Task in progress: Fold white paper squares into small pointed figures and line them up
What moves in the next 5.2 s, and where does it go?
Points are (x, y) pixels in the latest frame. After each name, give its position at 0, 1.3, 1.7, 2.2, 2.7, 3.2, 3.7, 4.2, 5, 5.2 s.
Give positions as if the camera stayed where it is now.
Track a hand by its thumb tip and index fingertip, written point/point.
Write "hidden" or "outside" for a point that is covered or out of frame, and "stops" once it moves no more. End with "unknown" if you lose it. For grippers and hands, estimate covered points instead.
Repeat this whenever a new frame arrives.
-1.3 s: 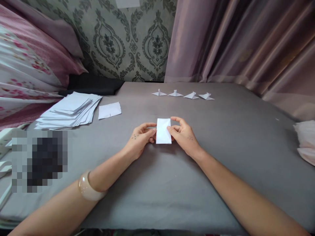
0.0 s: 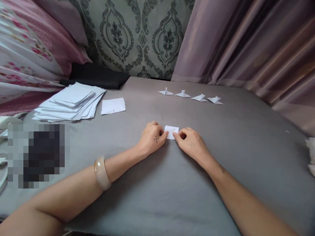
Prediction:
left hand: (167, 132)/(163, 137) (171, 141)/(165, 140) (168, 138)/(166, 138) (164, 134)/(165, 136) (164, 133)/(162, 135) (164, 131)/(162, 134) (162, 131)/(160, 132) (160, 137)/(168, 138) (161, 138)/(167, 129) (163, 140)/(169, 138)
right hand: (175, 134)/(179, 140) (177, 135)/(174, 131) (178, 135)/(174, 130) (176, 135)/(173, 132) (175, 135)/(173, 137) (174, 132)/(176, 136) (173, 132)/(176, 135) (171, 133)/(177, 134) (182, 137)/(177, 133) (182, 137)/(176, 134)

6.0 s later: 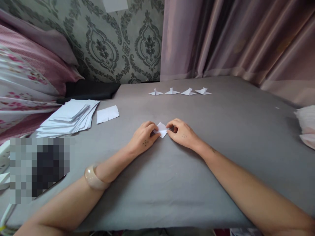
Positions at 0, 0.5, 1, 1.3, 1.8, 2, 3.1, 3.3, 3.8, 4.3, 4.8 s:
white origami paper: (161, 130) (161, 130) (162, 130) (162, 130) (161, 130) (161, 130) (162, 126) (161, 126) (157, 128) (156, 123) (162, 128)
left hand: (159, 134)/(158, 132) (159, 134)/(159, 129) (158, 134)/(159, 128) (159, 134)/(159, 128) (158, 134)/(158, 128) (159, 134)/(159, 128) (163, 135)/(161, 123) (166, 137)/(161, 121) (157, 125)/(161, 121) (153, 121)/(158, 122) (156, 126)/(153, 121)
right hand: (169, 131)/(167, 130) (170, 130)/(167, 130) (170, 129)/(166, 127) (171, 129)/(166, 127) (170, 129)/(164, 128) (170, 129)/(164, 128) (166, 126)/(167, 129) (165, 125)/(166, 120) (161, 129)/(161, 116) (166, 122)/(166, 112) (172, 124)/(171, 112)

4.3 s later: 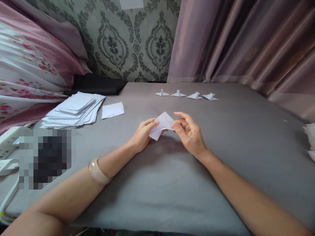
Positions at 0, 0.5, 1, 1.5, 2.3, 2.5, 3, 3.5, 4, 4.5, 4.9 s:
white origami paper: (163, 124) (167, 129) (161, 126) (163, 126) (163, 124) stops
left hand: (160, 122)/(164, 123) (162, 127)/(159, 122) (157, 127)/(153, 120) (152, 129)/(161, 125) (164, 134)/(164, 134) (164, 131)/(162, 134) (164, 128)/(162, 130) stops
right hand: (174, 125)/(175, 114) (178, 126)/(178, 114) (175, 128)/(169, 126) (174, 133)/(168, 133) (172, 134)/(169, 135) (174, 133)/(171, 135) (175, 130)/(173, 133) (175, 130)/(174, 132) (175, 131)/(176, 133) (178, 132)/(179, 130) (175, 128)/(173, 126)

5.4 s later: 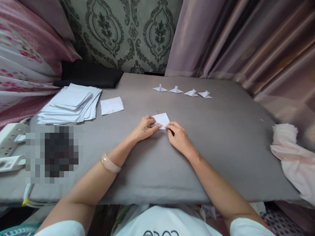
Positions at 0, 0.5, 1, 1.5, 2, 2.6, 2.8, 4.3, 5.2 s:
left hand: (161, 126)/(156, 128) (157, 129)/(159, 128) (159, 124)/(160, 112) (162, 127)/(163, 129) (161, 132)/(164, 130) (161, 133)/(164, 132) (161, 133)/(164, 133) (158, 123)/(161, 113) (165, 131)/(162, 131)
right hand: (170, 130)/(164, 129) (170, 132)/(163, 129) (171, 133)/(161, 130) (170, 130)/(165, 130) (172, 127)/(172, 131) (173, 128)/(173, 131) (172, 128)/(173, 131) (170, 127)/(170, 125) (172, 131)/(170, 130)

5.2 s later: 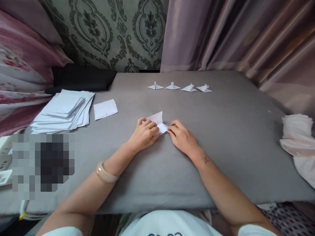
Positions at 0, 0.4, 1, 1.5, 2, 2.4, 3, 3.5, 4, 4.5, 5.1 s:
left hand: (161, 133)/(158, 132) (161, 131)/(158, 132) (160, 131)/(157, 134) (161, 129)/(157, 132) (160, 128)/(157, 129) (159, 128)/(156, 129) (160, 128)/(156, 129) (160, 128)/(157, 128) (157, 126)/(155, 129) (154, 127)/(151, 131) (150, 130)/(156, 129)
right hand: (169, 132)/(167, 131) (169, 130)/(168, 131) (170, 130)/(167, 131) (169, 128)/(168, 130) (169, 128)/(168, 130) (170, 128)/(169, 130) (171, 128)/(172, 129) (172, 124)/(171, 122) (166, 129)/(165, 126) stops

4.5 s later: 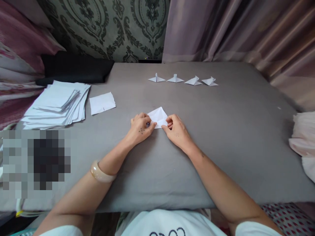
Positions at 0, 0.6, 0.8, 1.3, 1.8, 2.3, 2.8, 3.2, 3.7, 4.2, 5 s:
left hand: (155, 123)/(152, 127) (151, 127)/(157, 126) (156, 123)/(158, 114) (161, 126)/(162, 127) (161, 132)/(165, 129) (164, 135)/(168, 130) (164, 131)/(166, 129) (155, 123)/(159, 117) (161, 129)/(159, 130) (162, 123)/(160, 124) (162, 124)/(160, 123)
right hand: (164, 126)/(166, 122) (166, 125)/(167, 122) (165, 126)/(167, 122) (166, 126)/(167, 122) (170, 124)/(172, 120) (177, 119)/(177, 116) (169, 124)/(170, 121) (173, 121)/(167, 123) (171, 127)/(170, 128) (172, 125)/(172, 127) (178, 123)/(175, 121)

